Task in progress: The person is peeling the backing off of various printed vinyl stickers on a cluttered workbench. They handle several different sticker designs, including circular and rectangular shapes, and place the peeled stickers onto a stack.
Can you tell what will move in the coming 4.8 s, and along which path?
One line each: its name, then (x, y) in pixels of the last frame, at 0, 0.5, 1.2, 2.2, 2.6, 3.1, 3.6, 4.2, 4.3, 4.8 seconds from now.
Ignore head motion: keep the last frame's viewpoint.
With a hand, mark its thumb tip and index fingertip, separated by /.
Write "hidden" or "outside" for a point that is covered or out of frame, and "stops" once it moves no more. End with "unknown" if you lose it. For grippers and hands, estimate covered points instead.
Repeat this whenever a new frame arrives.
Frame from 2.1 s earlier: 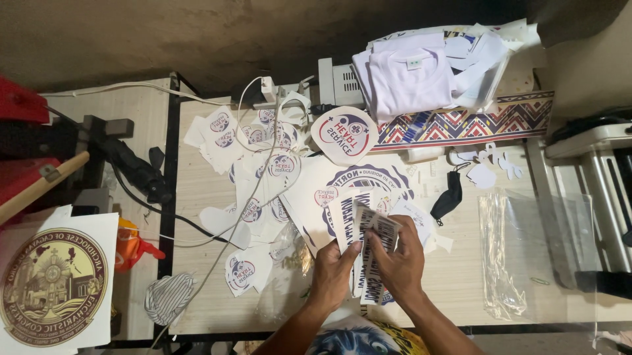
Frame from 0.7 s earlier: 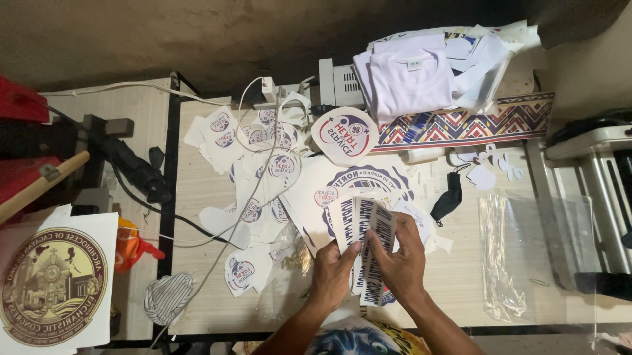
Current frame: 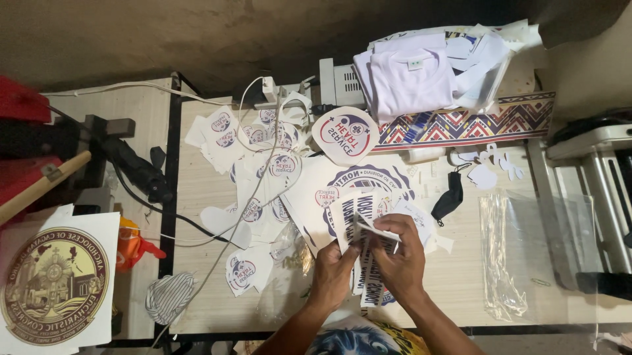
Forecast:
bunch of school-name text strips: (363, 245) (365, 245) (367, 252) (369, 258) stops
left hand: (357, 247)/(366, 243) (357, 247)/(365, 249) (359, 246)/(367, 240) (357, 245)/(369, 251) (357, 245)/(366, 255) (358, 246)/(370, 254) (359, 245)/(371, 250) (359, 246)/(366, 258) stops
right hand: (370, 241)/(377, 227) (368, 241)/(379, 230) (370, 233)/(379, 225) (366, 234)/(376, 211) (367, 234)/(374, 221) (365, 233)/(376, 207) (366, 235)/(377, 209) (364, 236)/(387, 195) (366, 236)/(389, 191) (363, 237)/(379, 201)

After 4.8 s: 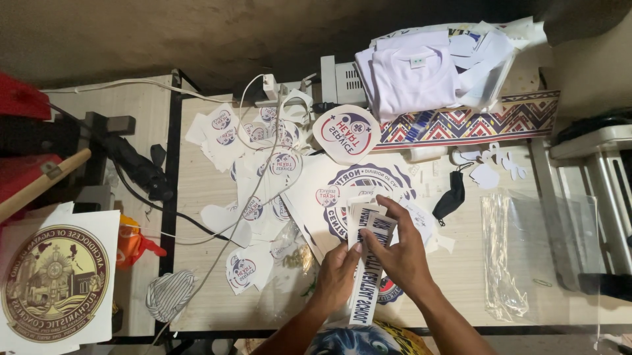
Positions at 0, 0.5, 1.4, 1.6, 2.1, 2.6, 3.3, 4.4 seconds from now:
right hand: (363, 234)/(380, 199) (366, 236)/(382, 207) (369, 233)/(377, 222) (368, 234)/(376, 224) (368, 235)/(376, 226) (366, 238)/(377, 229) (361, 243)/(374, 234) (400, 210)/(384, 199)

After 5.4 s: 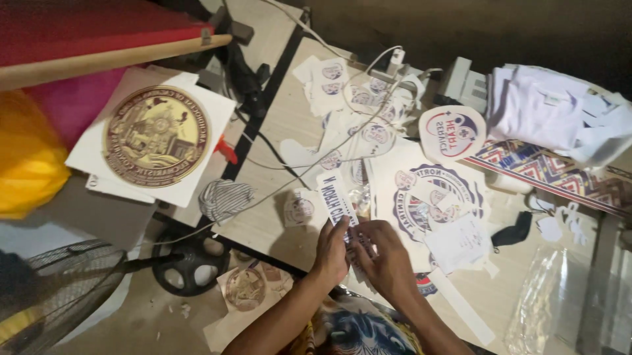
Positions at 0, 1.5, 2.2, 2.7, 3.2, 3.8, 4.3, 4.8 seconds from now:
bunch of school-name text strips: (341, 212) (250, 189) (219, 156) (150, 126) (141, 122) stops
white handwritten note: (456, 243) (456, 243) (456, 243) (456, 243) (456, 243) (456, 243) (456, 243) (421, 258)
left hand: (346, 218)/(355, 210) (211, 148)/(206, 131) (213, 154)/(216, 145) (153, 114)/(137, 94) (223, 137)/(224, 125) (377, 202)/(366, 187) (395, 205)/(390, 200) (415, 203)/(416, 184)
right hand: (357, 244)/(363, 225) (292, 230)/(299, 204) (255, 181)/(254, 181) (277, 202)/(277, 204) (359, 233)/(362, 226) (383, 258)/(391, 242) (397, 254)/(407, 234) (423, 237)/(429, 220)

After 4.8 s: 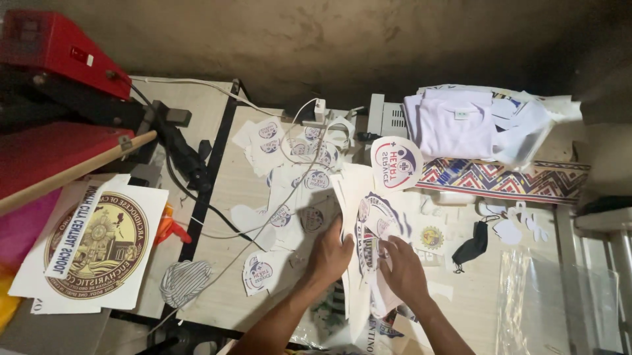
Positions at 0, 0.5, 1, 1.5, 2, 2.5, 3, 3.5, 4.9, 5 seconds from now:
stack of school seal sheets: (363, 237) (317, 205) (331, 200) (354, 206) (362, 213) (354, 217) (348, 230) (341, 246) (335, 226) (335, 227)
single school seal sheet: hidden hidden (329, 204) (350, 208) (358, 214) (351, 218) (344, 229) (338, 245) (319, 256) (321, 255)
left hand: (351, 235)/(350, 216) (284, 214)/(291, 184) (230, 207)/(242, 190) (293, 239)/(291, 223) (292, 232)/(293, 213) (284, 209)/(291, 202) (287, 241)/(292, 232) (290, 254)/(295, 247) (302, 241)/(299, 223) (305, 240)/(303, 224)
right hand: (380, 262)/(382, 243) (390, 257)/(395, 239) (393, 205)/(393, 201) (386, 232)/(393, 218) (395, 230)/(402, 213) (404, 208)/(400, 211) (392, 224)/(387, 224) (388, 200)/(391, 191) (375, 201)/(380, 196) (375, 202)/(379, 201)

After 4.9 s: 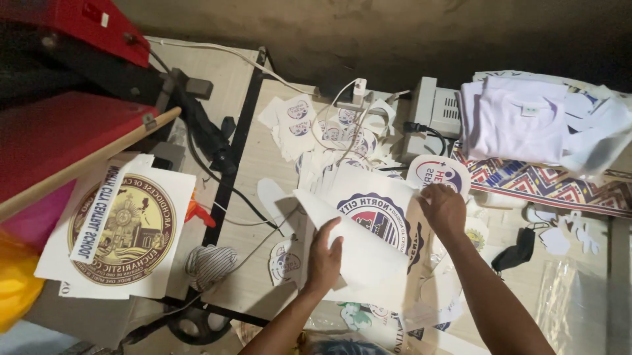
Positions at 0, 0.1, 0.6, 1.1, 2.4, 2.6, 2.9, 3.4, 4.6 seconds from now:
stack of school seal sheets: (367, 219) (367, 219) (313, 181) stops
single school seal sheet: (360, 256) (363, 257) (350, 247) (356, 237) (369, 240) stops
black face mask: (515, 250) (515, 250) (515, 250) (515, 250) (515, 250) (515, 250) (533, 245) (523, 246) (509, 246)
left hand: (342, 239)/(339, 218) (345, 238)/(344, 221) (338, 238)/(340, 238) (339, 229)/(346, 222) (317, 234)/(312, 229) (319, 234)/(314, 231) (317, 236)/(312, 232) (324, 235)/(322, 235) (322, 236)/(316, 233)
right hand: (419, 199)/(425, 194) (420, 200)/(424, 200) (352, 294)/(352, 278) (402, 266)/(395, 239) (414, 255)/(418, 244) (421, 260)/(421, 250) (488, 253)/(493, 248) (491, 264)/(510, 249) (487, 267)/(507, 256)

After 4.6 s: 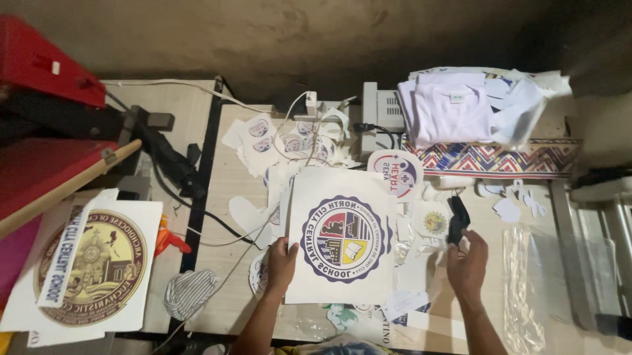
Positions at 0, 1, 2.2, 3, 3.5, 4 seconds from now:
single school seal sheet: (342, 238) (352, 222) (344, 241) (344, 256) stops
flat clear plastic bag: (555, 288) (555, 288) (555, 288) (555, 288) (555, 288) (516, 283)
left hand: (297, 245)/(292, 244) (335, 281)/(322, 240) (324, 278)/(314, 249) (305, 259)/(307, 252) (300, 253)/(302, 248) (301, 252)/(303, 251)
right hand: (452, 245)/(466, 231) (356, 237)/(347, 245) (371, 213)/(362, 218) (469, 263)/(442, 263) unknown

